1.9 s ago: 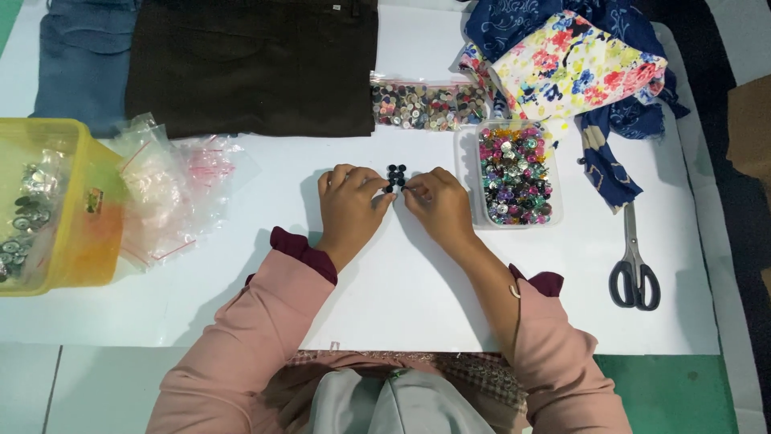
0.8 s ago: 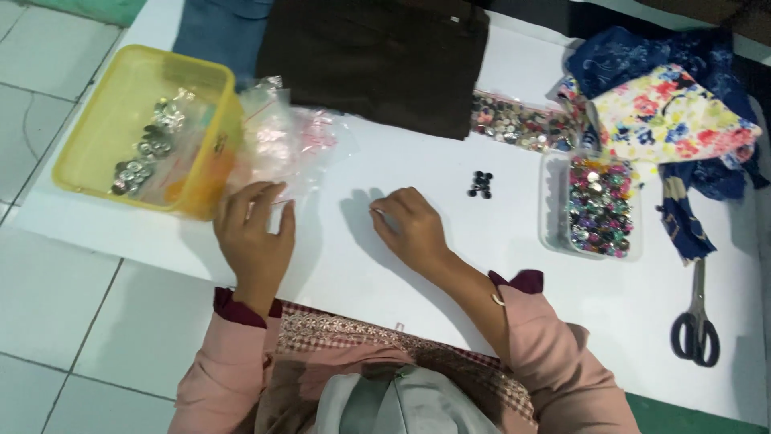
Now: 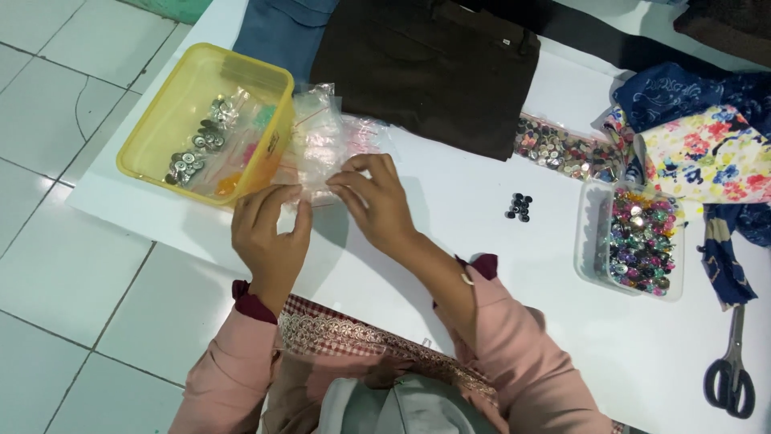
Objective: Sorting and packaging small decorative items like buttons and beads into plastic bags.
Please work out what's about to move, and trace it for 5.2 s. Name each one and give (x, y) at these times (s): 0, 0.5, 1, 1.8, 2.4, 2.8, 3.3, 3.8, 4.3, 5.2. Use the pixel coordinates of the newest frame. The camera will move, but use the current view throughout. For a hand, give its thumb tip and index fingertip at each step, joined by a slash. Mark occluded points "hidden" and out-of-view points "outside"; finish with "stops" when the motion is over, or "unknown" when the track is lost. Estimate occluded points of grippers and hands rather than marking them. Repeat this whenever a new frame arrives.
small clear zip bag: (313, 193) (464, 187) (513, 173) (520, 180) (509, 207) (510, 192) (510, 193) (511, 192) (507, 190) (505, 190)
first pair of black buttons: (523, 198) (523, 198) (523, 198) (523, 198) (523, 198) (523, 198) (528, 192) (533, 185) (539, 178) hidden
left hand: (303, 194)/(300, 188) (467, 186)/(464, 181) (504, 169)/(505, 171) (497, 182)/(508, 185) (510, 215)/(528, 188) (523, 205)/(521, 176) stops
right hand: (334, 185)/(331, 181) (480, 180)/(467, 182) (533, 171)/(536, 157) (543, 182)/(535, 172) (520, 207)/(520, 202) (535, 194)/(528, 187) (528, 195)/(519, 187) (532, 194)/(524, 184) (533, 185)/(537, 173) (529, 206)/(519, 196)

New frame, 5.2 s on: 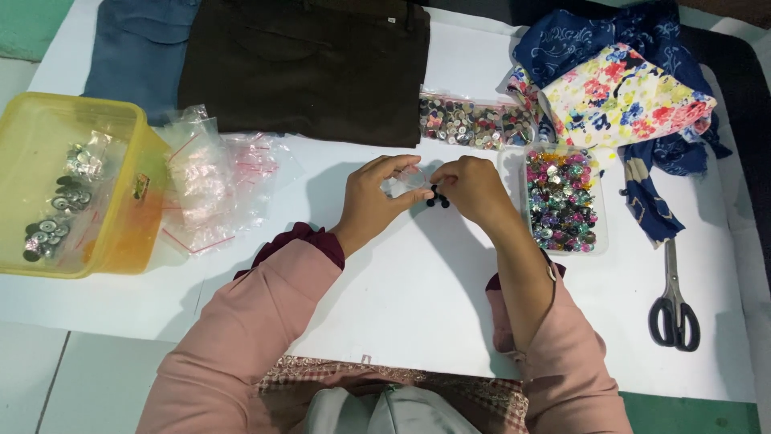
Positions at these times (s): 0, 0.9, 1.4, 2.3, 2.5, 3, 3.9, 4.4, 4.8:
small clear zip bag: (407, 182) (406, 184) (410, 179) (405, 185) (406, 181) (403, 178) (409, 183) (407, 190) (304, 206)
second pair of black buttons: (435, 188) (418, 168) hidden hidden hidden hidden hidden hidden hidden
small black button: (445, 204) (445, 204) (445, 204) (420, 166) hidden hidden hidden hidden hidden
left hand: (430, 193)/(420, 160) (433, 194)/(419, 166) (431, 192)/(419, 159) (436, 193)/(420, 162) (433, 193)/(418, 159) (426, 188)/(413, 153) (417, 180)/(416, 149) (407, 204)/(410, 184) (302, 225)/(299, 213)
right hand: (446, 188)/(435, 181) (418, 176)/(416, 162) (452, 197)/(448, 185) (418, 171)/(421, 156) (429, 162)/(432, 153) (432, 204)/(431, 192) (421, 167)/(417, 160) (431, 152)/(431, 152) (302, 195)/(305, 180)

